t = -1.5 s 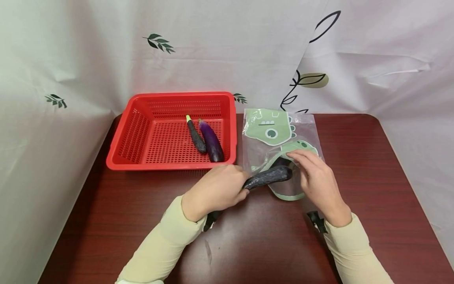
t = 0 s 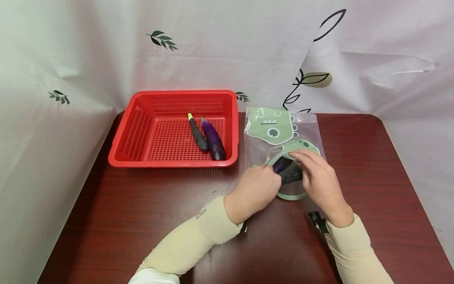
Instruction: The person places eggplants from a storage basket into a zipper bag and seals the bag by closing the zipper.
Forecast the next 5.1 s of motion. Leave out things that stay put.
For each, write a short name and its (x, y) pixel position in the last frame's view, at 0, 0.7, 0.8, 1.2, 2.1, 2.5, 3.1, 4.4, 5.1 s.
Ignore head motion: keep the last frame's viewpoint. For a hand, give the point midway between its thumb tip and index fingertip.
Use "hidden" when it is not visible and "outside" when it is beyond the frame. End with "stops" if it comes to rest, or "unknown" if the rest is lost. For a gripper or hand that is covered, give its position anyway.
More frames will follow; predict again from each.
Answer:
dark eggplant with green stem: (288, 177) (294, 172) (295, 172) (296, 171) (296, 170) (296, 169) (295, 169) (288, 172) (288, 172)
left hand: (270, 184) (281, 181) (282, 181) (286, 182) (289, 180) (289, 181) (286, 182) (249, 155) (224, 135)

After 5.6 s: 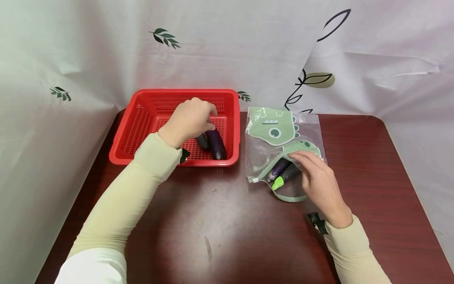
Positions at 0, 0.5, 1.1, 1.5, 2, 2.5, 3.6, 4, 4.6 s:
dark eggplant with green stem: (199, 135) (199, 135) (199, 135) (199, 133) (199, 133) (198, 134) (191, 130) (190, 127) (193, 125)
left hand: (211, 122) (192, 120) (189, 120) (189, 122) (189, 124) (184, 124) (175, 123) stops

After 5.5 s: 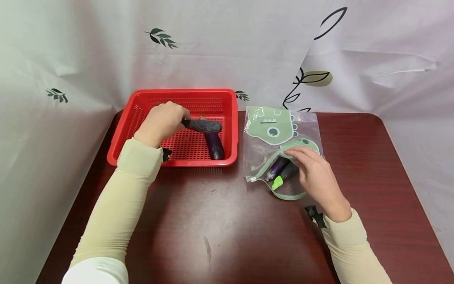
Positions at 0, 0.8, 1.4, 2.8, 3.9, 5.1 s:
dark eggplant with green stem: (198, 125) (202, 128) (211, 133) (237, 148) (254, 164) (267, 174)
left hand: (182, 125) (187, 132) (194, 136) (219, 150) (236, 171) (239, 185)

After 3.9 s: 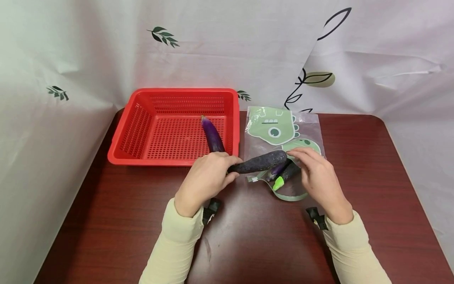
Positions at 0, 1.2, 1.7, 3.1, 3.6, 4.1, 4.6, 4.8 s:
dark eggplant with green stem: (255, 164) (268, 174) (273, 174) (281, 169) (283, 167) (285, 166) stops
left hand: (237, 171) (240, 186) (248, 188) (272, 183) (272, 182) (275, 180) (277, 178) (280, 178)

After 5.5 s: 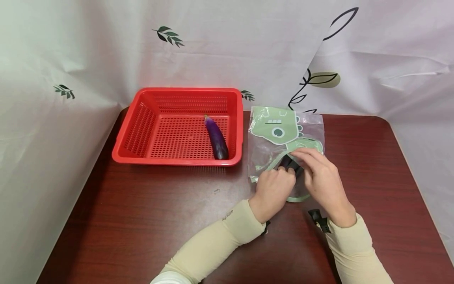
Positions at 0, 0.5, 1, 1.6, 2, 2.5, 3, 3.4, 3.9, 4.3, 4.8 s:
left hand: (285, 177) (285, 178) (280, 179) (263, 152) (246, 140) (224, 124) (219, 117) (210, 116) (207, 121) (207, 124) (202, 125)

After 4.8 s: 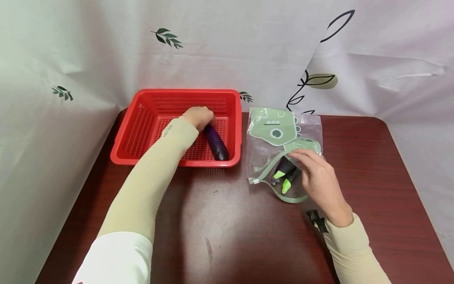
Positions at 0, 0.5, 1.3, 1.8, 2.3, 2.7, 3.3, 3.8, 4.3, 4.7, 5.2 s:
purple eggplant: (215, 140) (213, 139) (211, 133) (211, 132) (211, 130) (210, 127) (220, 129) (226, 134) (233, 146) (241, 157) (250, 174)
left hand: (200, 127) (196, 126) (191, 120) (190, 119) (187, 119) (186, 119) (190, 125) (196, 136) (205, 149) (214, 161) (221, 175)

